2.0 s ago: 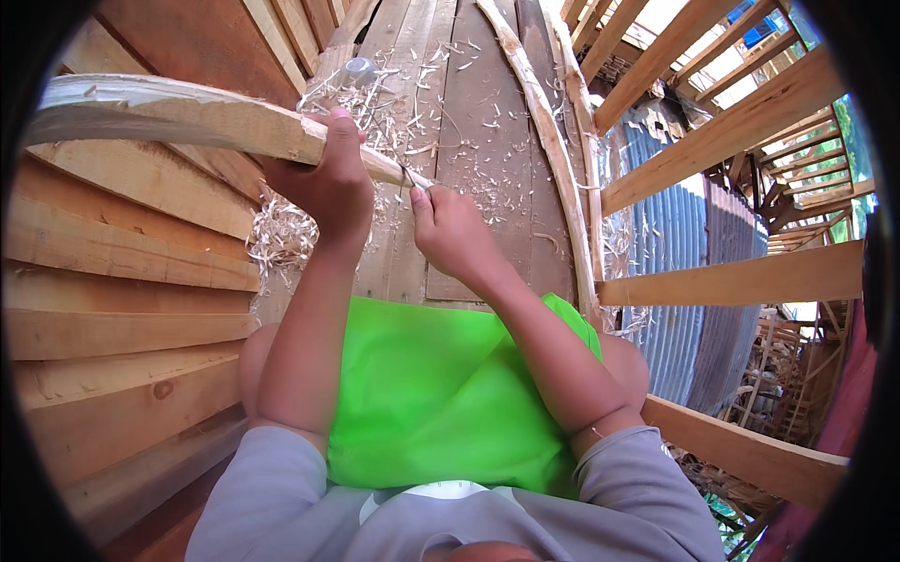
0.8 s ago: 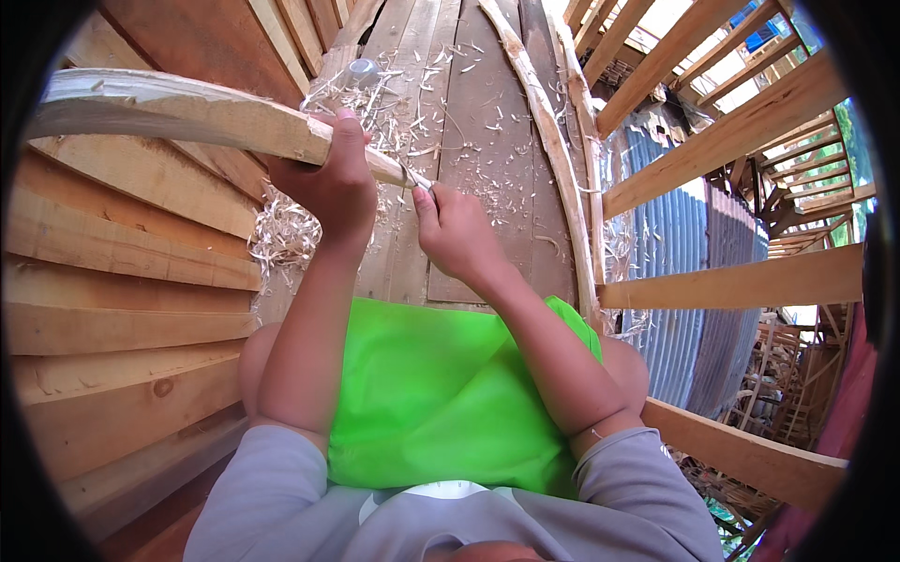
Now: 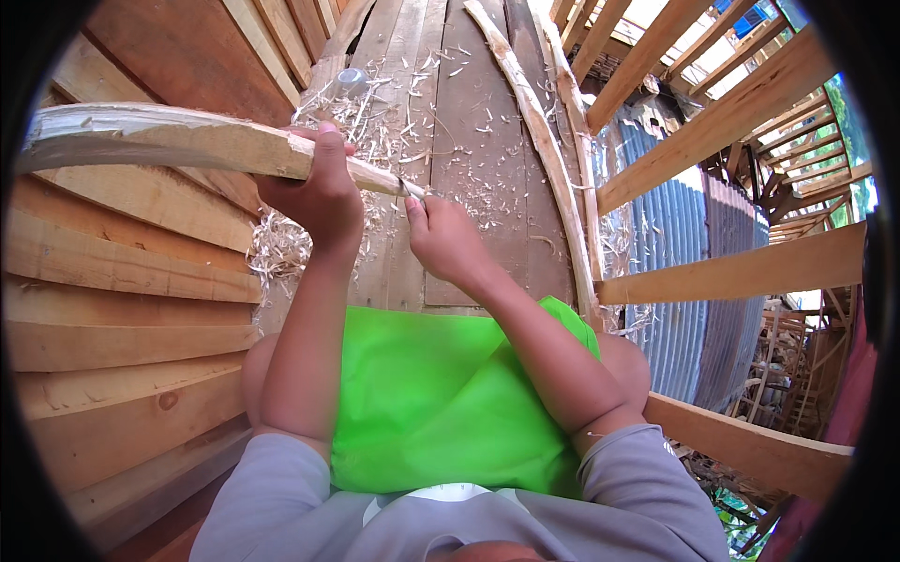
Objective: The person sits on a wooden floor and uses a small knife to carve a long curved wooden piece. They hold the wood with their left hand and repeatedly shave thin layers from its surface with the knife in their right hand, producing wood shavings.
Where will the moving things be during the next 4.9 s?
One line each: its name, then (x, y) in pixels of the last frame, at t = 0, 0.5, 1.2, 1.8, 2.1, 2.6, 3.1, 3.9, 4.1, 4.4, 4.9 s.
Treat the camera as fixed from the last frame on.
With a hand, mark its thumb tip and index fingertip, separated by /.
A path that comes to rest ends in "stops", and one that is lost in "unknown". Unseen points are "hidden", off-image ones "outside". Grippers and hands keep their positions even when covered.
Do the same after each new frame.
long curved wooden piece: (242, 145) (248, 147) (248, 142) (254, 140) (245, 140) (251, 135) (254, 134) (255, 127) (250, 137) (254, 127) (253, 137)
small carving knife: (405, 190) (427, 198) (414, 192) (438, 200) (399, 184) (432, 197) (439, 199) (442, 196) (418, 190) (434, 188) (434, 196)
left hand: (327, 125)/(307, 132) (329, 128)/(315, 139) (327, 127)/(319, 134) (333, 118)/(320, 127) (321, 125)/(314, 135) (330, 122)/(322, 132) (336, 118)/(327, 127) (337, 113)/(322, 122) (327, 115)/(288, 126) (329, 119)/(307, 113) (323, 121)/(310, 124)
right hand: (417, 207)/(426, 228) (427, 212)/(436, 237) (417, 204)/(428, 227) (438, 210)/(443, 224) (406, 198)/(413, 222) (430, 204)/(436, 232) (440, 208)/(448, 225) (443, 206)/(450, 233) (419, 201)/(425, 228) (436, 202)/(435, 232) (434, 205)/(439, 231)

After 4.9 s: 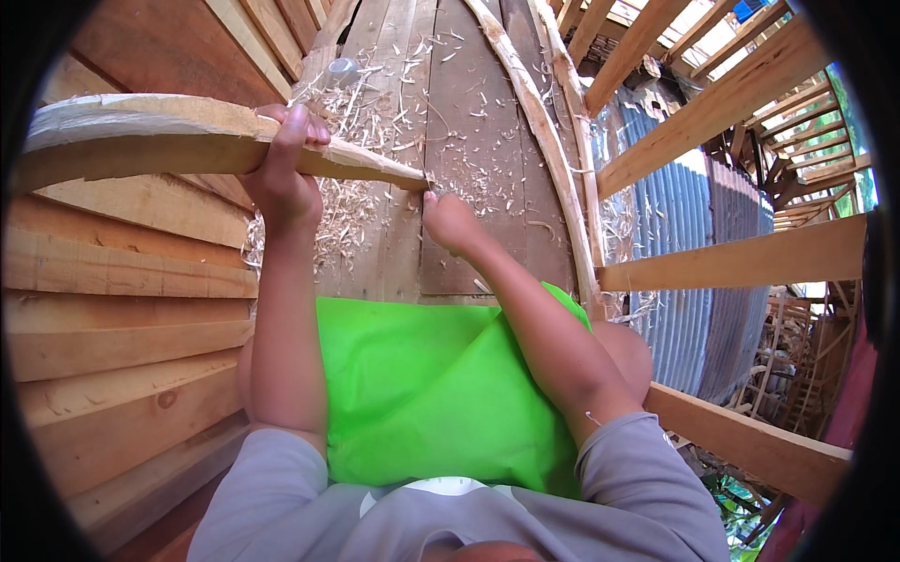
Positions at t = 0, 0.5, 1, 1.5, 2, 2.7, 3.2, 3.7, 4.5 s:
long curved wooden piece: (232, 136) (228, 133) (233, 132) (233, 130) (234, 127) (232, 126) (266, 137) (231, 144) (204, 143)
small carving knife: (427, 184) (401, 173) (404, 173) (425, 178) (444, 195) (423, 176) (419, 172) (412, 174) (400, 179)
left hand: (300, 114)/(288, 118) (309, 122)/(297, 123) (312, 123)/(296, 126) (317, 126)/(303, 125) (317, 122)/(304, 125) (314, 119)/(300, 120) (215, 144)/(203, 112) (483, 256)/(472, 234) (322, 125)/(306, 133)
right hand: (427, 193)/(433, 219) (410, 184)/(418, 210) (407, 190)/(421, 217) (429, 192)/(435, 211) (444, 201)/(454, 221) (419, 185)/(428, 215) (422, 181)/(430, 211) (425, 188)/(434, 212) (403, 183)/(413, 214)

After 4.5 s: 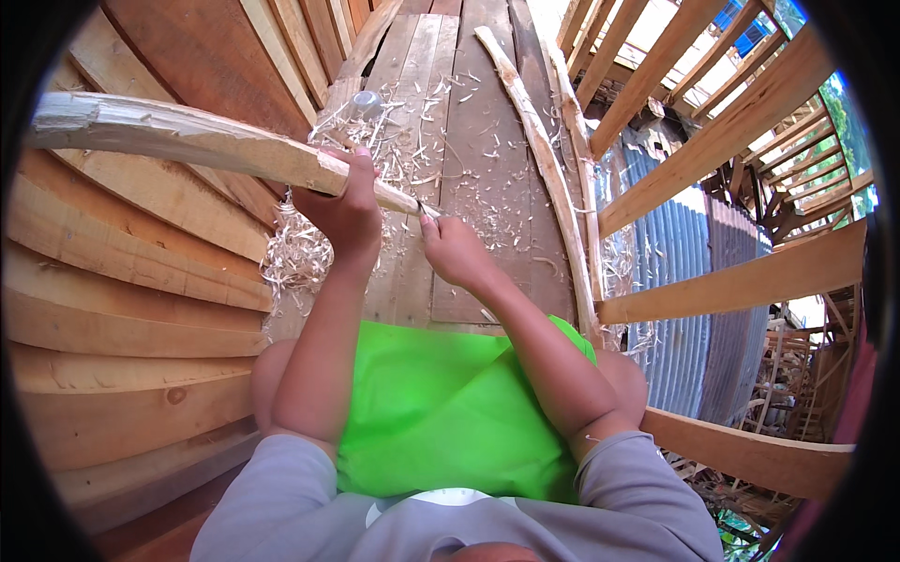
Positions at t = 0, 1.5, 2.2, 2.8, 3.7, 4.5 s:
long curved wooden piece: (253, 150) (284, 145) (272, 139) (275, 135) (227, 208) (227, 208)
small carving knife: (422, 209) (443, 215) (448, 227) (442, 217) (446, 212) (434, 212)
left hand: (363, 152)/(348, 157) (370, 140)/(358, 149) (365, 152)/(348, 151) (371, 148)/(343, 144) outside (214, 203)/(177, 187)
right hand: (425, 213)/(431, 243) (441, 223)/(444, 249) (452, 237)/(463, 263) (445, 228)/(453, 250) (449, 220)/(466, 249) (445, 226)/(455, 246)

